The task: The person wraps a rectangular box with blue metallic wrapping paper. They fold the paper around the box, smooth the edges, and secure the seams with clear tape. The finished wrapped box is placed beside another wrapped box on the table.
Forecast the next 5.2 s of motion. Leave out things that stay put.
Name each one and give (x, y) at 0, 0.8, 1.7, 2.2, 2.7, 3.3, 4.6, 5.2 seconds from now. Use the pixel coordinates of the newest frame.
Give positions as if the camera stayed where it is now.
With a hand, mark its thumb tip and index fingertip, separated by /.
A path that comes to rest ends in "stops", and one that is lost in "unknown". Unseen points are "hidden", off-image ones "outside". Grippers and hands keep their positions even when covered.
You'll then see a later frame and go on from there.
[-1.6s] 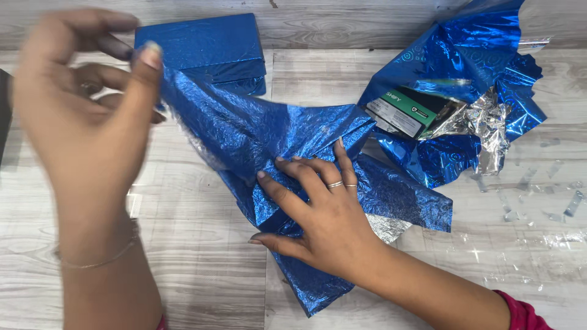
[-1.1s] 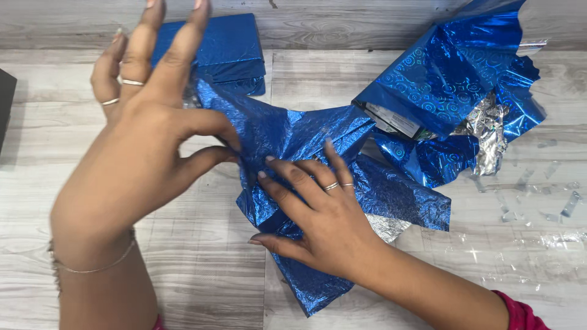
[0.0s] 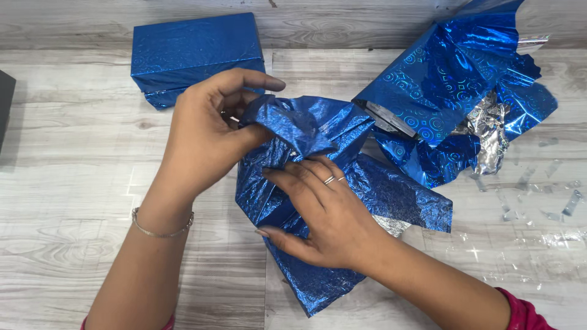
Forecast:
box in crinkled blue metallic wrapping paper: (312, 192) (311, 194) (330, 159) (306, 170) (272, 122) (306, 140) stops
left hand: (267, 133)/(276, 90) (260, 149)/(248, 157) (313, 200)/(311, 173) (267, 169)/(280, 123) (236, 138)/(245, 98) (294, 233)/(306, 203) (324, 287)/(342, 224) (315, 274)/(318, 224)
right hand: (264, 232)/(268, 173) (266, 221)/(273, 171) (300, 201)/(310, 175) (332, 181)/(327, 176) (334, 152)/(321, 148) (354, 229)/(337, 201) (376, 229)/(350, 223) (331, 206)/(332, 190)

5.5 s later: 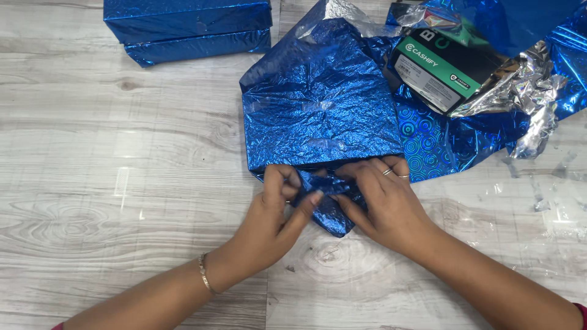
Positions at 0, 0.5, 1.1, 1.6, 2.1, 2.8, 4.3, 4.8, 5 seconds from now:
box in crinkled blue metallic wrapping paper: (321, 119) (320, 116) (319, 107) (319, 93) (318, 89) (322, 88) (308, 103) (312, 144) (320, 144)
left hand: (318, 200)/(299, 182) (299, 208)/(312, 182) (300, 173)/(301, 163) (329, 150)/(315, 125) (336, 125)/(333, 118) (330, 121)/(323, 120) (287, 135)/(234, 66) (292, 174)/(272, 155) (355, 183)/(331, 133)
right hand: (338, 200)/(345, 176) (336, 221)/(344, 195) (353, 175)/(348, 155) (337, 140)/(347, 135) (337, 149)/(345, 139) (340, 120)/(338, 106) (326, 117)/(338, 107) (338, 153)/(340, 145) (340, 151)/(341, 141)

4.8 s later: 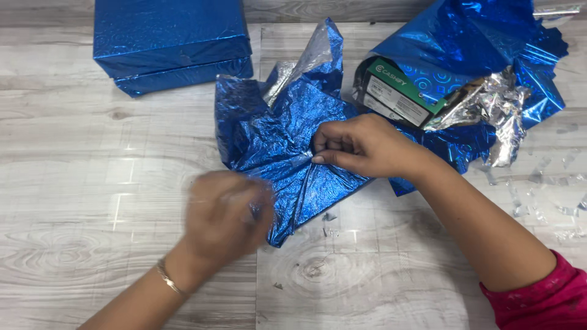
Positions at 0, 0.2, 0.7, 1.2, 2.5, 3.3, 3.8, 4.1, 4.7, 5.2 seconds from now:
box in crinkled blue metallic wrapping paper: (293, 156) (301, 155) (308, 157) (307, 171) (311, 212) (334, 208) (342, 210) (342, 209) (344, 213) (335, 224)
piece of clear tape: hidden hidden hidden hidden hidden hidden hidden (539, 170) (576, 154) (347, 194)
left hand: (274, 185)/(251, 168) (334, 191)/(308, 145) (335, 174)/(314, 116) (298, 166)/(282, 109) (278, 131)/(282, 137) (306, 196)/(326, 182) (307, 206)/(325, 193) (309, 207)/(327, 193) (309, 211)/(329, 197) (313, 218)/(329, 204)
right hand: (318, 163)/(320, 155) (320, 161)/(321, 151) (320, 152)/(338, 137) (343, 198)/(352, 161) (346, 218)/(330, 182) (374, 229)/(371, 193) (530, 184)/(553, 168) (532, 180)/(544, 162) outside (372, 209)/(372, 198)

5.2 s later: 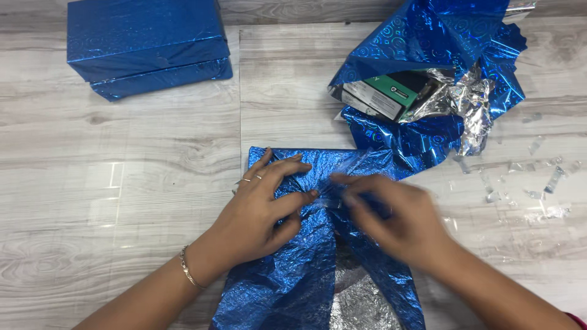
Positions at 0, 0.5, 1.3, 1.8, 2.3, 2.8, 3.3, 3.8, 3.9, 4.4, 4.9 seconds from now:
box in crinkled blue metallic wrapping paper: (319, 220) (317, 219) (320, 216) (315, 218) (315, 217) (309, 215) (309, 216) (312, 219) (314, 217) (300, 190) (295, 189)
piece of clear tape: (330, 191) (315, 194) (318, 190) (312, 200) (316, 195) (308, 190) (310, 194) (314, 197) (314, 197) (291, 169) (293, 168)
left hand: (297, 215)/(312, 201) (296, 216)/(302, 206) (296, 217)/(306, 206) (298, 218)/(293, 211) (295, 219)/(297, 208) (294, 219)/(298, 207) (295, 216)/(319, 167) (301, 222)/(318, 164) (305, 222)/(319, 163) (296, 205)/(294, 133) (261, 204)/(240, 157)
right hand: (354, 204)/(354, 194) (329, 224)/(330, 214) (338, 199)/(344, 188) (321, 222)/(322, 208) (344, 184)/(344, 172) (316, 215)/(316, 202) (315, 227)/(315, 212) (326, 234)/(323, 220) (334, 216)/(330, 203) (349, 190)/(343, 177) (335, 203)/(318, 185)

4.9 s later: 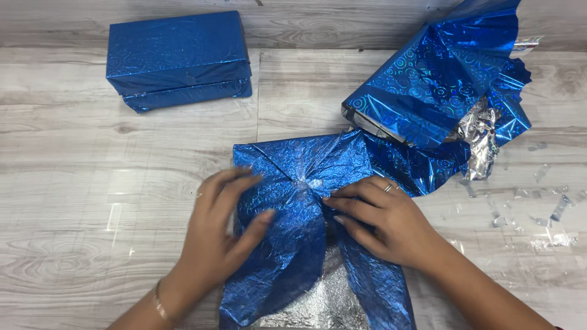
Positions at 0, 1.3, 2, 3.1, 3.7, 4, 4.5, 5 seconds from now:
box in crinkled blue metallic wrapping paper: (307, 206) (307, 208) (311, 189) (330, 158) (324, 157) (328, 158) (336, 159) (343, 167)
piece of clear tape: (305, 186) (300, 192) (321, 194) hidden hidden hidden hidden hidden
left hand: (274, 219)/(256, 174) (333, 320)/(364, 301) (230, 208)/(244, 188) (298, 201)/(275, 143) (291, 196)/(285, 156) (293, 198)/(288, 154) (278, 154)/(278, 166) (272, 145)/(263, 169)
right hand: (344, 221)/(329, 203) (283, 161)/(294, 134) (361, 180)/(371, 153) (355, 203)/(387, 192) (308, 206)/(332, 178) (315, 173)/(318, 155) (322, 164)/(344, 143) (310, 226)/(318, 213)

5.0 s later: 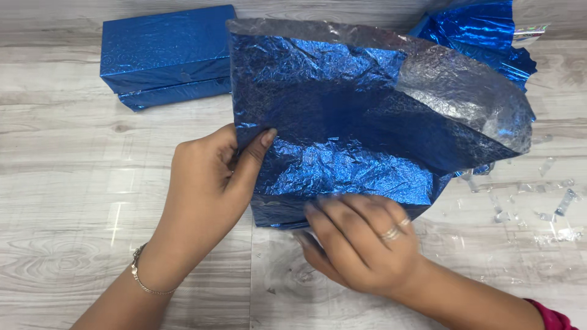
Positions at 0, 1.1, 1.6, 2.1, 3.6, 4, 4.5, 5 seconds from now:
box in crinkled blue metallic wrapping paper: (344, 160) (365, 163) (356, 163) (362, 174) (344, 185) (339, 185) (336, 181) (325, 163)
left hand: (271, 138)/(262, 163) (302, 102)/(286, 33) (269, 176)/(249, 175) (309, 164)/(308, 142) (312, 235)/(298, 226) (316, 207)/(317, 190) (312, 192)/(313, 171) (287, 28)/(258, 50)
right hand: (310, 222)/(318, 208) (300, 207)/(300, 179) (298, 211)/(294, 178) (302, 214)/(294, 191) (331, 240)/(352, 188) (328, 223)/(348, 217) (304, 260)/(318, 215) (297, 260)/(311, 211)

